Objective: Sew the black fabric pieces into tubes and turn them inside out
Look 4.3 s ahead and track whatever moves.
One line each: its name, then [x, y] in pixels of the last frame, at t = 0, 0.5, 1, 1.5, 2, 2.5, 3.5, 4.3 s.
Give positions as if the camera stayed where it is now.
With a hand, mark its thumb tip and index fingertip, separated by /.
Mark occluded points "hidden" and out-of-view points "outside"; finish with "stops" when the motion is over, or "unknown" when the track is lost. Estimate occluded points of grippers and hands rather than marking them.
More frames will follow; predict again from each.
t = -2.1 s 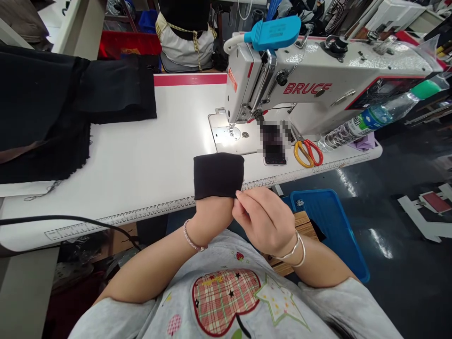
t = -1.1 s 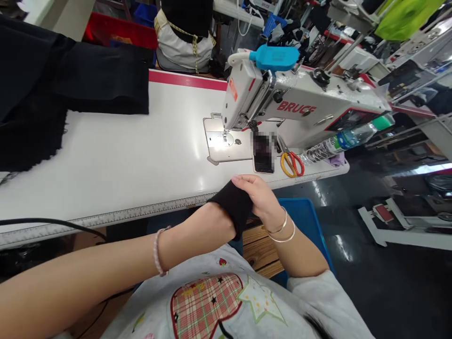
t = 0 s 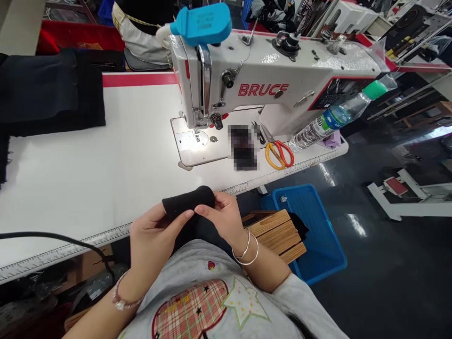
small black fabric tube: [189, 202] [193, 203] [195, 206] [191, 202] [185, 206] [185, 205] [175, 202] [176, 201]
left hand: [191, 210]/[187, 205] [193, 211]/[192, 209] [194, 213]/[189, 209] [191, 216]/[190, 216] [184, 219]/[191, 220] [187, 221]/[187, 226] [180, 212]/[173, 215] [193, 205]/[178, 202]
right hand: [195, 207]/[199, 207] [198, 208]/[200, 203] [199, 206]/[202, 209] [199, 210]/[194, 207] [190, 218]/[194, 225] [184, 218]/[194, 219] [178, 208]/[186, 201] [197, 198]/[193, 192]

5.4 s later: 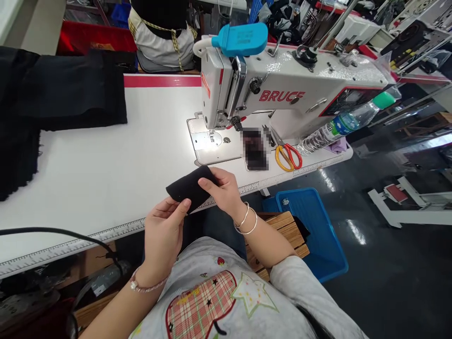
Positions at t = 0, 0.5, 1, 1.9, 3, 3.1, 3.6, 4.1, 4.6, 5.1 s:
small black fabric tube: [193, 188] [190, 184] [175, 176] [179, 179] [182, 179] [183, 178] [182, 179] [180, 181] stops
left hand: [190, 199]/[187, 195] [179, 185]/[191, 183] [166, 175]/[178, 179] [172, 196]/[176, 196] [160, 194]/[170, 189] [161, 194]/[170, 187] [167, 183]/[179, 182] [171, 194]/[181, 190] [167, 192]/[175, 193] [167, 198]/[176, 190]
right hand: [197, 179]/[198, 184] [190, 175]/[193, 169] [181, 192]/[172, 174] [193, 184]/[176, 178] [192, 183]/[186, 186] [191, 183]/[186, 187] [191, 184]/[187, 188] [190, 189]/[185, 191] [196, 186]/[188, 187] [190, 185]/[186, 187]

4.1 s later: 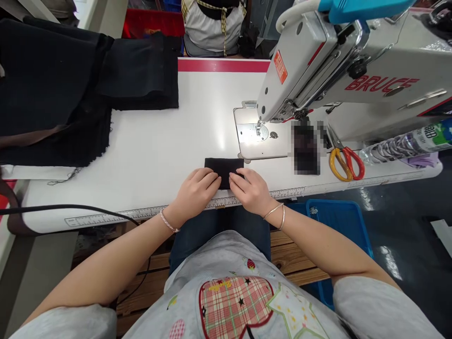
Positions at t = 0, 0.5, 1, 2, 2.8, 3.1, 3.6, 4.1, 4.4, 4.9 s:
left hand: [215, 185]/[223, 183] [211, 183]/[217, 185] [211, 189]/[221, 183] [220, 198]/[227, 187] [217, 170]/[219, 161] [218, 166]/[218, 161] [219, 180]/[225, 169] [217, 181]/[230, 171] [221, 185]/[231, 174] [218, 191]/[224, 184]
right hand: [234, 183]/[226, 184] [239, 182]/[230, 181] [234, 180]/[229, 181] [229, 180]/[232, 185] [220, 177]/[214, 172] [220, 178]/[214, 171] [221, 179]/[215, 169] [239, 190]/[234, 173] [242, 176]/[237, 175] [238, 182]/[235, 172]

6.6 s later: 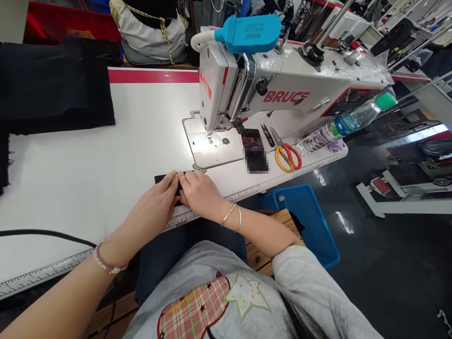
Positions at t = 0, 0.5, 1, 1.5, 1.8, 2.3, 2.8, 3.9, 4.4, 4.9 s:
left hand: [175, 195]/[182, 176] [176, 201]/[181, 177] [176, 202]/[178, 178] [165, 202]/[173, 181] [167, 200]/[173, 182] [160, 201]/[169, 180] [163, 196]/[167, 174] [169, 207]/[178, 191] [177, 193]/[181, 188] [186, 192]/[189, 176]
right hand: [179, 190]/[178, 173] [181, 186]/[178, 176] [178, 191]/[169, 174] [172, 197]/[169, 175] [172, 197]/[170, 174] [172, 198]/[170, 175] [172, 198]/[169, 174] [170, 199]/[169, 175] [179, 198]/[174, 176] [191, 187]/[185, 170]

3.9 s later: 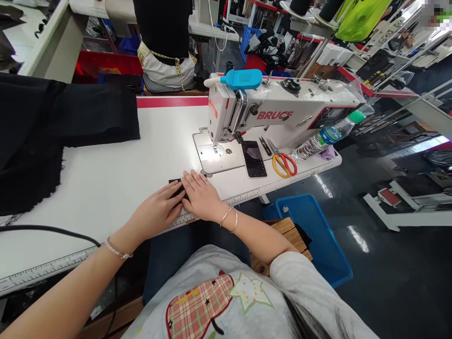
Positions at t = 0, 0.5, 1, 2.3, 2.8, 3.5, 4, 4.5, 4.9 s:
small black fabric tube: [188, 190] [190, 189] [194, 189] [201, 188] [194, 191] [188, 190] stops
left hand: [181, 205]/[188, 192] [188, 194]/[191, 190] [195, 193]/[197, 180] [195, 193]/[202, 181] [194, 193]/[194, 179] [194, 193]/[194, 186] stops
right hand: [182, 198]/[182, 179] [189, 198]/[185, 180] [199, 189]/[195, 175] [203, 195]/[201, 181] unknown

